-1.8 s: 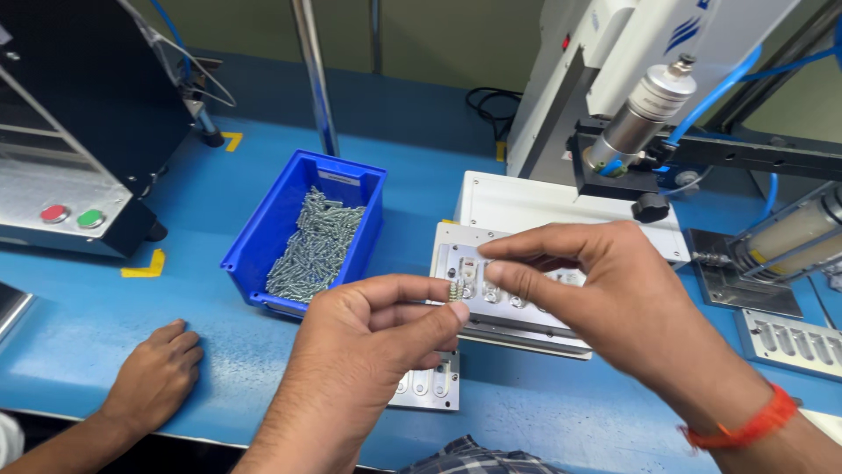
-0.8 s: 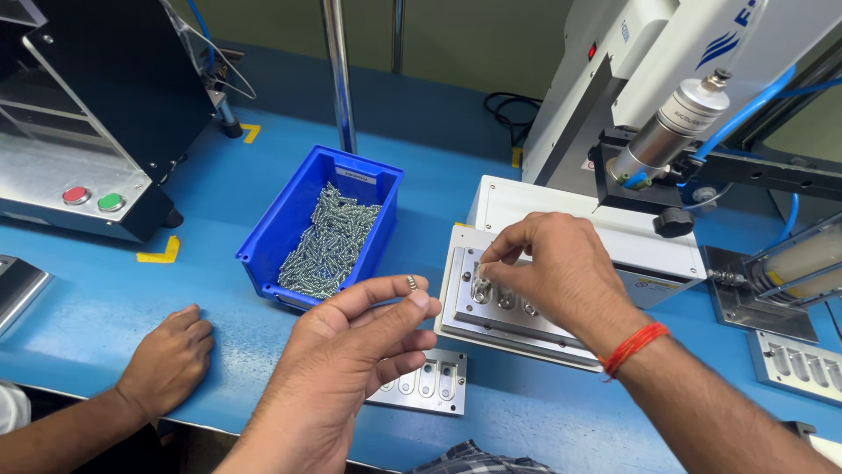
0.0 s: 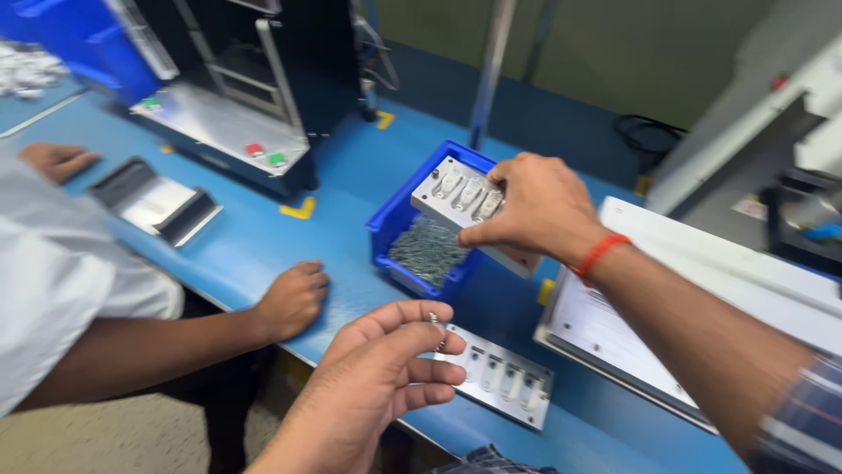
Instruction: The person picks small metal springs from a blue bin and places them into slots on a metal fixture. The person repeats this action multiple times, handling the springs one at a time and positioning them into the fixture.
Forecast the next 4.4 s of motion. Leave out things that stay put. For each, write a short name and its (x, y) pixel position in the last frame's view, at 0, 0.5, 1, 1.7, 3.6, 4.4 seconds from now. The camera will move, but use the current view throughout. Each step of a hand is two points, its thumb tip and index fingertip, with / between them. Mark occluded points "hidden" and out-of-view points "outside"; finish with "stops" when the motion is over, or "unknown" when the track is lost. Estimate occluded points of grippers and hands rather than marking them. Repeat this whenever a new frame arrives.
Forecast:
metal fixture with white inserts: (482, 211) (445, 209) (448, 217) (439, 210) hidden hidden
metal fixture with white inserts: hidden hidden hidden hidden outside (640, 328)
small metal spring: (434, 320) (376, 313) (400, 302) (397, 311) (598, 411) hidden
left hand: (441, 319)/(450, 318) (376, 310)/(391, 314) (403, 299)/(416, 302) (404, 308)/(414, 310) (626, 421)/(636, 421) (556, 446)/(608, 340)
right hand: (463, 245)/(496, 184) (431, 239)/(457, 190) (433, 243)/(461, 198) (428, 237)/(457, 199) outside (646, 389)/(655, 292)

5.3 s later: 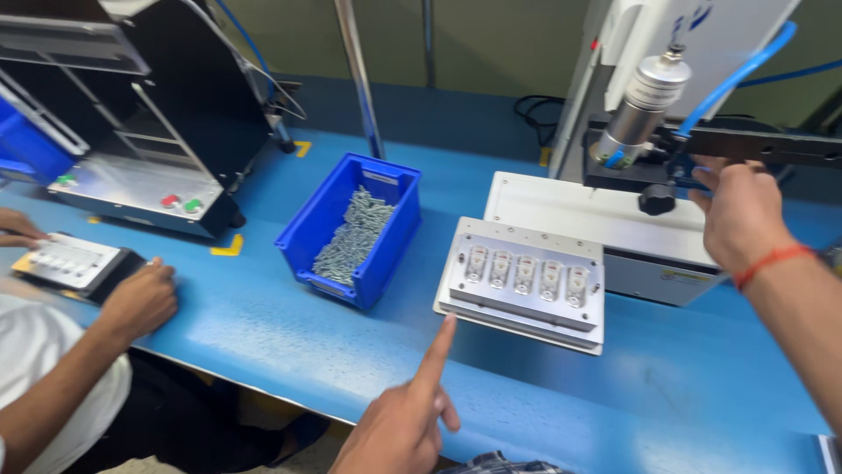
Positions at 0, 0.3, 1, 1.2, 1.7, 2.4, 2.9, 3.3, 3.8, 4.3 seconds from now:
bunch of small metal springs: hidden hidden hidden hidden (347, 234) (350, 208) (337, 210) (336, 213) (388, 232) (536, 335)
left hand: (415, 423)/(435, 328) (334, 425)/(338, 363) (360, 209)/(366, 202) (377, 244)/(384, 222) (355, 239)/(358, 232) (346, 195)/(362, 197) (335, 195)/(350, 193) (336, 195)/(350, 195) (401, 233)/(420, 240) (572, 343)/(584, 356)
right hand: (727, 151)/(708, 145) (747, 106)/(701, 107) (588, 450)/(636, 400) (589, 458)/(637, 410) (583, 449)/(627, 401) (584, 448)/(628, 403) (584, 448)/(628, 404) (586, 447)/(630, 402) (610, 468)/(632, 427) (602, 337)/(576, 306)

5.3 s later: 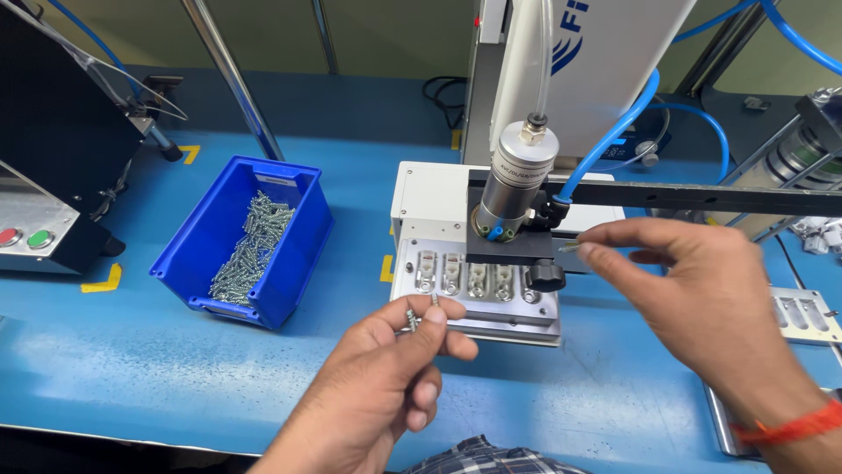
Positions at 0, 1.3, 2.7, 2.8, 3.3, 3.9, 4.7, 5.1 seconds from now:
bunch of small metal springs: (413, 319) (477, 309) (497, 318) (496, 320) (495, 300) (556, 307) (476, 287) (388, 296)
small metal spring: hidden hidden hidden hidden (526, 297) (555, 278) (600, 249) (531, 243)
left hand: (438, 303)/(456, 319) (507, 313)/(511, 341) (500, 339)/(521, 340) (502, 337)/(521, 342) (501, 316)/(518, 307) (559, 305)/(581, 299) (468, 291)/(492, 285) (375, 307)/(398, 285)
right hand: (588, 253)/(591, 238) (594, 279)/(593, 261) (515, 330)/(515, 306) (513, 332)/(514, 309) (554, 313)/(544, 304) (587, 266)/(538, 300) (623, 263)/(628, 261) (549, 260)/(566, 241)

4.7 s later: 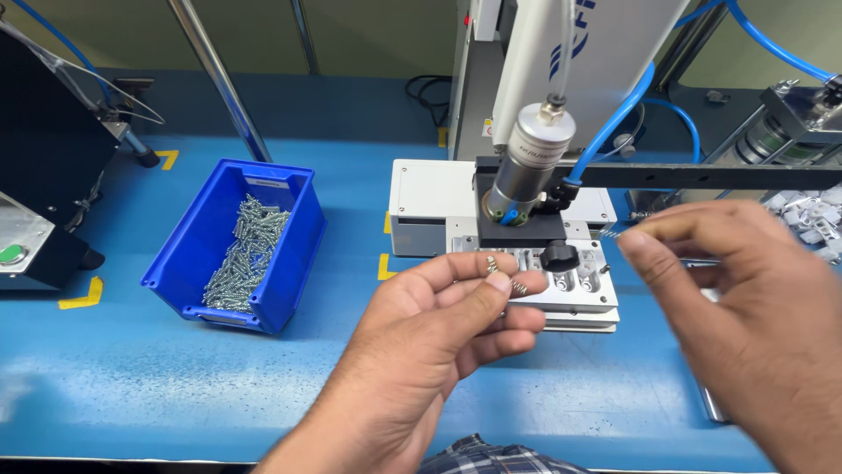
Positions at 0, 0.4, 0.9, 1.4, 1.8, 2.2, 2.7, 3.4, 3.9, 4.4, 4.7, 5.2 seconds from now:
bunch of small metal springs: (503, 276) (412, 291) (303, 308) (294, 298) (301, 305) (323, 292) (345, 280) (319, 261) (305, 279) (315, 289) (322, 296) (282, 324)
small metal spring: (610, 236) (544, 232) (412, 257) (408, 270) (407, 267) hidden hidden hidden hidden hidden hidden hidden
small metal spring: hidden hidden hidden hidden hidden (348, 306) (392, 285) (386, 231) (389, 264) hidden hidden hidden
small metal spring: hidden hidden hidden hidden hidden hidden hidden hidden hidden hidden (337, 271) (361, 260)
left hand: (498, 280)/(516, 274) (402, 302)/(417, 280) (298, 313)/(324, 307) (285, 301)/(306, 299) (298, 303)/(322, 300) (318, 299)/(338, 298) (348, 289)/(357, 294) (324, 267)/(325, 276) (299, 287)/(321, 287) (323, 302)/(344, 310) (301, 277)/(333, 284) (268, 295)/(302, 291)
right hand: (635, 248)/(636, 246) (564, 249)/(578, 230) (427, 263)/(432, 251) (406, 275)/(418, 256) (405, 272)/(425, 253) (348, 326)/(346, 296) (403, 289)/(400, 277) (395, 237)/(405, 234) (392, 261)/(399, 247) (349, 297)/(351, 280) (349, 278)/(351, 268) (368, 259)/(372, 247)

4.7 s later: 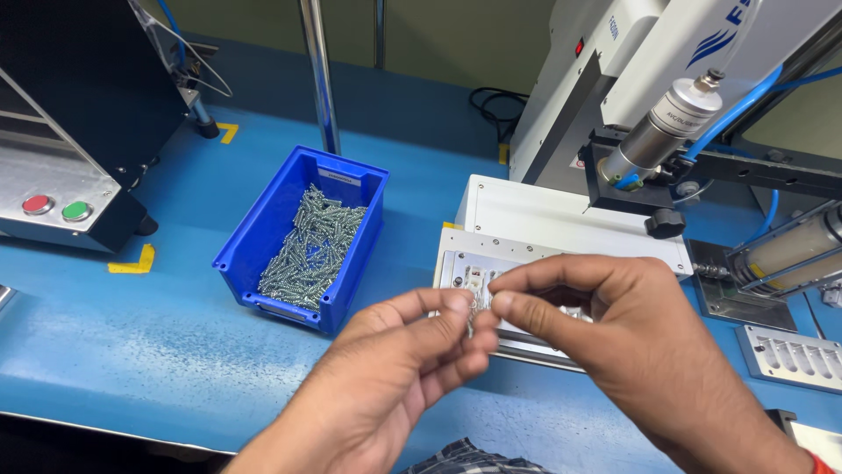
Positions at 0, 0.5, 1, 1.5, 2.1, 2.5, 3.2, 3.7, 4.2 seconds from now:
metal fixture with white inserts: (521, 295) (521, 295) (511, 296) (350, 222) (227, 242) (227, 242) hidden hidden hidden
empty slotted metal fixture: hidden (378, 388) (378, 388) (378, 388) (378, 388) (413, 390) (720, 349) (728, 353) (728, 353)
bunch of small metal springs: (470, 316) (422, 339) (376, 361) (312, 406) (255, 428) hidden hidden hidden hidden
small metal spring: (485, 292) (474, 278) hidden hidden hidden hidden hidden hidden hidden
left hand: (457, 294)/(475, 303) (413, 306)/(434, 305) (370, 331)/(394, 330) (298, 378)/(324, 371) (234, 401)/(263, 387) (358, 362)/(364, 338) (400, 304)/(399, 295) (308, 235)/(315, 221) (318, 258)/(312, 252)
right hand: (505, 303)/(495, 290) (483, 278)/(486, 267) (518, 352)/(505, 256) (375, 269)/(390, 188) (289, 308)/(287, 272) (421, 428)/(399, 378) (735, 393)/(708, 350) (579, 463)/(610, 402) (580, 458)/(610, 398)

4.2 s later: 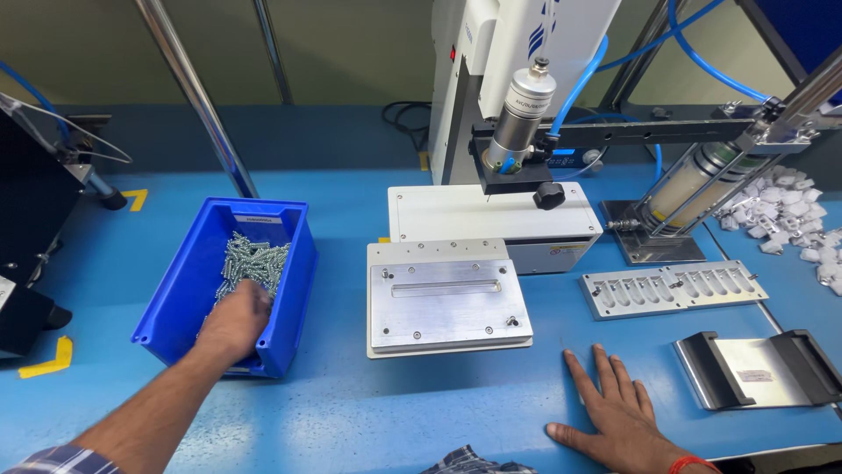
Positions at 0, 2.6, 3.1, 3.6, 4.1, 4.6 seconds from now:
metal fixture with white inserts: hidden (735, 303) (458, 285) (461, 295) (449, 293) (449, 293)
left hand: (262, 302)/(256, 298) (324, 441)/(329, 420) (336, 391)/(344, 405) (440, 394)/(433, 310) (450, 422)/(448, 390) (261, 426)/(284, 432)
right hand: (552, 426)/(569, 361) (698, 371)/(690, 265) (466, 340)/(448, 257) (514, 354)/(503, 253) (551, 123)/(543, 115) (599, 257)/(605, 231)

